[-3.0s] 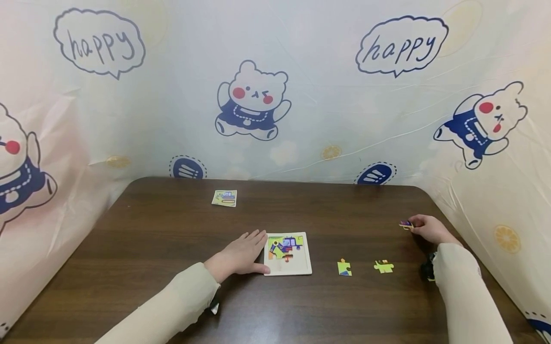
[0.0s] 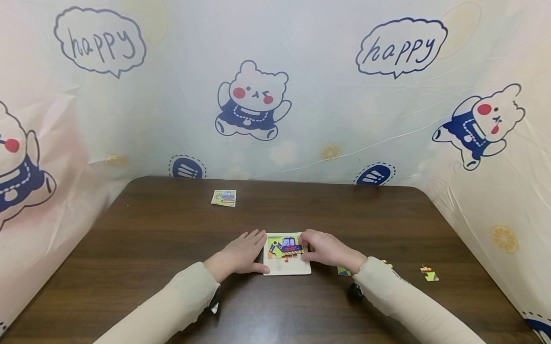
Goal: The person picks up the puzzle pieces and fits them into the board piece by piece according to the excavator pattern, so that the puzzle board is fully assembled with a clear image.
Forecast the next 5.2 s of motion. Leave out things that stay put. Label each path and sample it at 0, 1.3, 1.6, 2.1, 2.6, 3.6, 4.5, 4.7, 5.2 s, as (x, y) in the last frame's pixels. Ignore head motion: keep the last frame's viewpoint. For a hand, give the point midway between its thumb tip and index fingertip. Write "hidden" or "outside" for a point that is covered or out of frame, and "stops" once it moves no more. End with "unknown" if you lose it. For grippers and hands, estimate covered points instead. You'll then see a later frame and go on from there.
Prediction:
green puzzle piece with blue corner: (343, 271) (343, 271) (343, 271) (343, 271) (343, 271) (334, 264) (281, 264) (276, 264) (274, 264)
right hand: (292, 253) (288, 257) (289, 258) (297, 253) (326, 263) (330, 266) (274, 269) (270, 269) (267, 270)

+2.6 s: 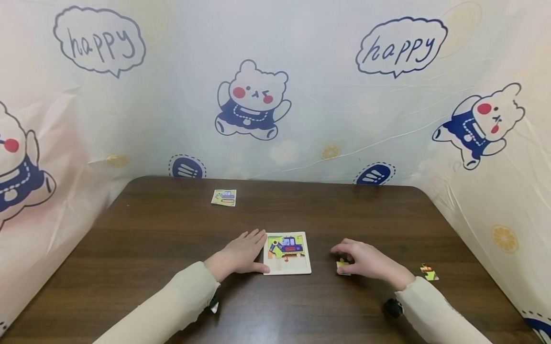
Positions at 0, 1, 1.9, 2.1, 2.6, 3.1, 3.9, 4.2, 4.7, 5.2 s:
green puzzle piece with blue corner: (343, 267) (334, 263) (281, 263) (276, 264) stops
right hand: (326, 263) (330, 266) (275, 269) (270, 269) (267, 269) (269, 269) (270, 268) (271, 261) (310, 244) (358, 252)

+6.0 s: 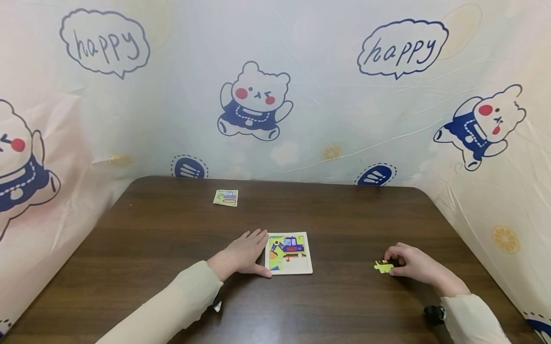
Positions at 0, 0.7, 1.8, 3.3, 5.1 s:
lime green puzzle piece with side tabs: (384, 267) (382, 264) (316, 252) (290, 264) (290, 264)
right hand: (380, 270) (378, 268) (312, 255) (280, 269) (350, 241)

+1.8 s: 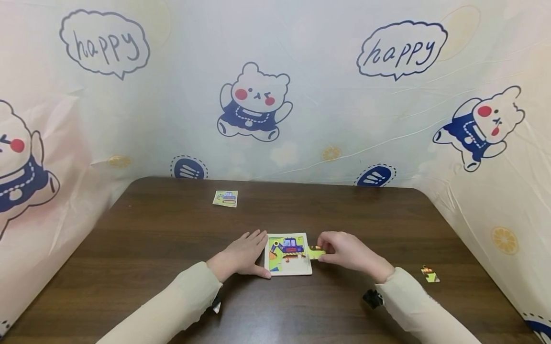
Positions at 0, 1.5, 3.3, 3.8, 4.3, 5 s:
lime green puzzle piece with side tabs: (315, 253) (289, 264) stops
right hand: (312, 256) (279, 269) (349, 241) (388, 249) (413, 265) (428, 278)

